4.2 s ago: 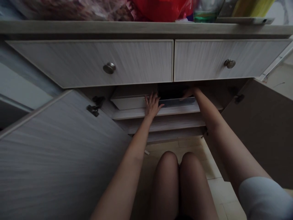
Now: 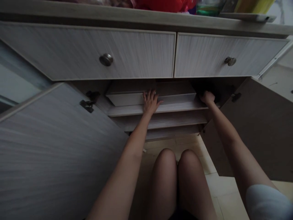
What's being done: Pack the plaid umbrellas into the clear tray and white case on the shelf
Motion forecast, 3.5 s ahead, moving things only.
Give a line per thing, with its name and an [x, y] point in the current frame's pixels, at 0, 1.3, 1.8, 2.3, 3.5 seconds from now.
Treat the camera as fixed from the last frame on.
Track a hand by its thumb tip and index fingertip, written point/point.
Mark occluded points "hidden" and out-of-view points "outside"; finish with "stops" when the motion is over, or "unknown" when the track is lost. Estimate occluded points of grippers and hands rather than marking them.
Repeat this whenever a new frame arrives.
wood-grain cabinet door: [56, 159] [56, 159] [56, 156] [109, 136] [134, 111]
wood-grain cabinet door: [259, 128] [259, 128] [266, 139] hidden [202, 110]
left hand: [161, 100]/[159, 95] [128, 175]/[122, 162] unknown
right hand: [200, 96]/[204, 95] [255, 152]/[264, 139] outside unknown

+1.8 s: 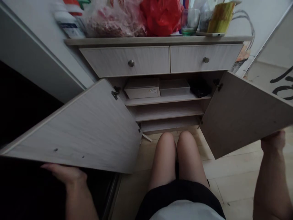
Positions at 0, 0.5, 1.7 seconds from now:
wood-grain cabinet door: [89, 133] [123, 122] [141, 104]
wood-grain cabinet door: [240, 115] hidden [195, 100]
left hand: [41, 160]/[57, 137] [125, 140]/[122, 139] [167, 97]/[167, 97]

